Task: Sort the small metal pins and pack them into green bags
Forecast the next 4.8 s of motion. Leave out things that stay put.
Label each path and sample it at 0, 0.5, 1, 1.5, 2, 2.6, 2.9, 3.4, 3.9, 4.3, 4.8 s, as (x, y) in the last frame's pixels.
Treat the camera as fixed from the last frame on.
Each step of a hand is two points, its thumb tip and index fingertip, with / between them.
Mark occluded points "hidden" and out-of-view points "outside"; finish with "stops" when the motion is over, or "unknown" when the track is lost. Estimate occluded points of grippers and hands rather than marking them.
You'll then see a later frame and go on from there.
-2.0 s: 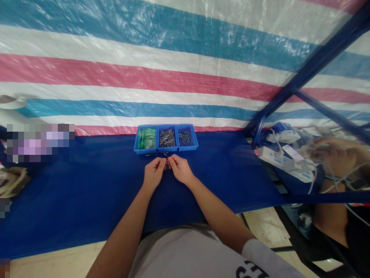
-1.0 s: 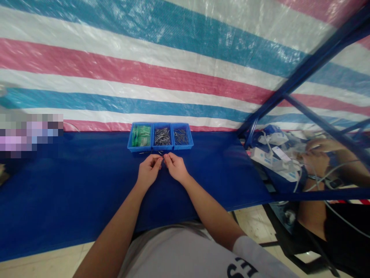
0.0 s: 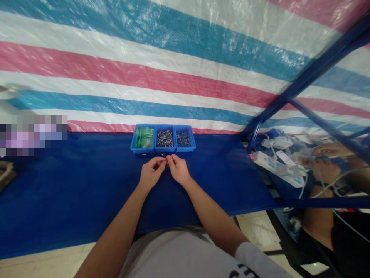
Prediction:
left hand: (165, 162)/(166, 161) (163, 160)/(164, 160) (161, 159)/(162, 169) (157, 157)/(159, 167) (153, 156)/(157, 160) (159, 158)/(157, 156) stops
right hand: (168, 156)/(169, 165) (165, 159)/(164, 160) (164, 159)/(165, 160) (168, 155)/(169, 145) (166, 161)/(159, 156) (167, 161)/(161, 159) (167, 159)/(165, 155) stops

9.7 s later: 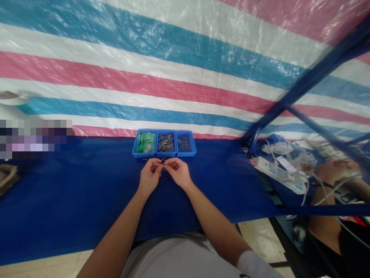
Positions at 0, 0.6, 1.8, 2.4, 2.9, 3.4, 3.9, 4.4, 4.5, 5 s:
left hand: (162, 165)/(160, 161) (162, 165)/(161, 160) (159, 162)/(160, 160) (152, 160)/(152, 158) (153, 160)/(154, 159) (162, 165)/(160, 161) (161, 163)/(160, 161) stops
right hand: (164, 165)/(166, 163) (164, 165)/(166, 163) (163, 164)/(165, 161) (165, 165)/(160, 161) (165, 171)/(157, 165) (167, 163)/(166, 162) (166, 163)/(166, 162) (163, 166)/(162, 165) stops

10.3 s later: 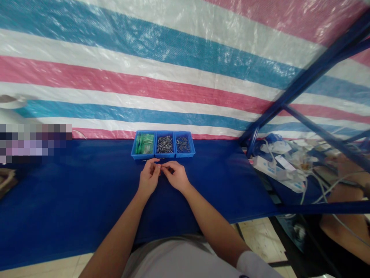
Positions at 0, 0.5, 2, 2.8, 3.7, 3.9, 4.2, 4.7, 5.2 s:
left hand: (160, 165)/(159, 161) (160, 166)/(160, 162) (159, 165)/(160, 172) (162, 166)/(162, 173) (161, 166)/(161, 172) (162, 166)/(162, 172) (161, 166)/(162, 171) (161, 165)/(161, 171) (157, 163)/(157, 176)

